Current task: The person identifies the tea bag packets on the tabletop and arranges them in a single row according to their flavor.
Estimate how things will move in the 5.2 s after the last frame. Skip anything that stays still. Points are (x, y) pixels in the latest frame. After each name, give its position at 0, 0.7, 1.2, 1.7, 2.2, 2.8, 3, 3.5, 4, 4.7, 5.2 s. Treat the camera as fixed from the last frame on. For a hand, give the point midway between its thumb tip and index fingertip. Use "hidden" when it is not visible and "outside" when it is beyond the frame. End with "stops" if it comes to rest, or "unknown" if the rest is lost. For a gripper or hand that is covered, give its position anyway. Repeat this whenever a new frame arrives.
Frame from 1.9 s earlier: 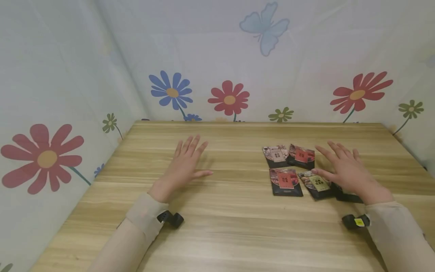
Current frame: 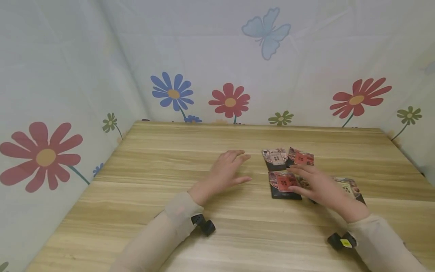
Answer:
pale pink and black tea packet: (276, 159) (276, 159) (276, 159) (276, 159) (277, 159) (275, 159) (273, 159) (271, 160) (268, 162) (261, 165) (255, 168)
left hand: (246, 166) (259, 160) (266, 158) (271, 157) (271, 160) (268, 161) (267, 161) (265, 163) (262, 164) (254, 167) (250, 170)
right hand: (282, 178) (277, 183) stops

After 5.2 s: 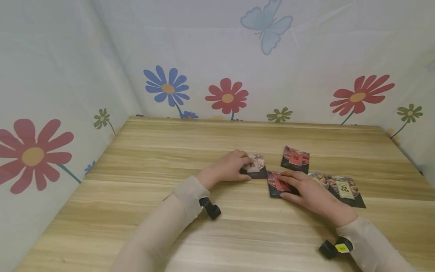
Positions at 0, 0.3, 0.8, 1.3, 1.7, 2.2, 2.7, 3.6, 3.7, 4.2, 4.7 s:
pale pink and black tea packet: (253, 166) (249, 168) (243, 171) (236, 174) (232, 177) (223, 178) (214, 178) (203, 180) stops
left hand: (247, 168) (243, 170) (238, 173) (231, 177) (226, 179) (218, 180) (209, 180) (197, 182) (196, 182) (195, 182) (199, 181)

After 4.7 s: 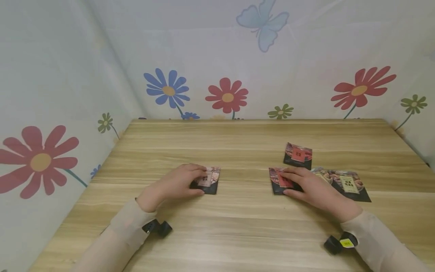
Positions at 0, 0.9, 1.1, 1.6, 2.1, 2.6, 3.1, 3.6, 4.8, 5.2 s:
red and black tea packet: (285, 181) (285, 181) (284, 181) (279, 180) (278, 179) (271, 179) (264, 178) (257, 178) (239, 179) (236, 179)
right hand: (276, 181) (276, 181) (276, 181) (270, 180) (267, 180) (259, 180) (253, 179) (246, 179) (228, 180) (224, 180)

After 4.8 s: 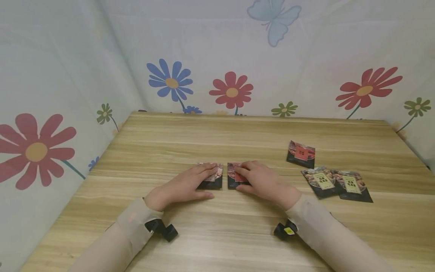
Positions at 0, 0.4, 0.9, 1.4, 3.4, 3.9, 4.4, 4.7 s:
right hand: (231, 177) (227, 177) (226, 176) (231, 174) (291, 156) (289, 157) (285, 154) (285, 158)

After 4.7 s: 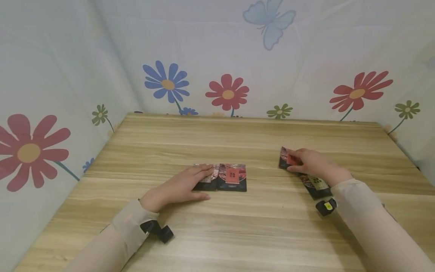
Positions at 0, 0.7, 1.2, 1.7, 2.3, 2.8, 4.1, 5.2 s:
red and black tea packet: (293, 160) (288, 165) (286, 168) (281, 171) (276, 174) (272, 176) (261, 178) (260, 178)
right hand: (280, 159) (277, 166) (275, 169) (270, 172) (265, 175) (261, 176) (252, 179) (253, 179)

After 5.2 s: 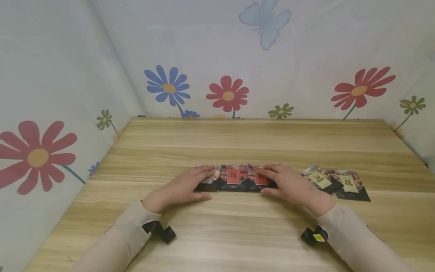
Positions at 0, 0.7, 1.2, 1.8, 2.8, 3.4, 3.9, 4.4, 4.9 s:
yellow-green and black tea packet: (320, 180) (320, 180) (320, 180) (320, 180) (318, 182) (317, 182) (314, 180) stops
right hand: (254, 179) (264, 174) (275, 175) (291, 180) (303, 182) (302, 180) (299, 178) stops

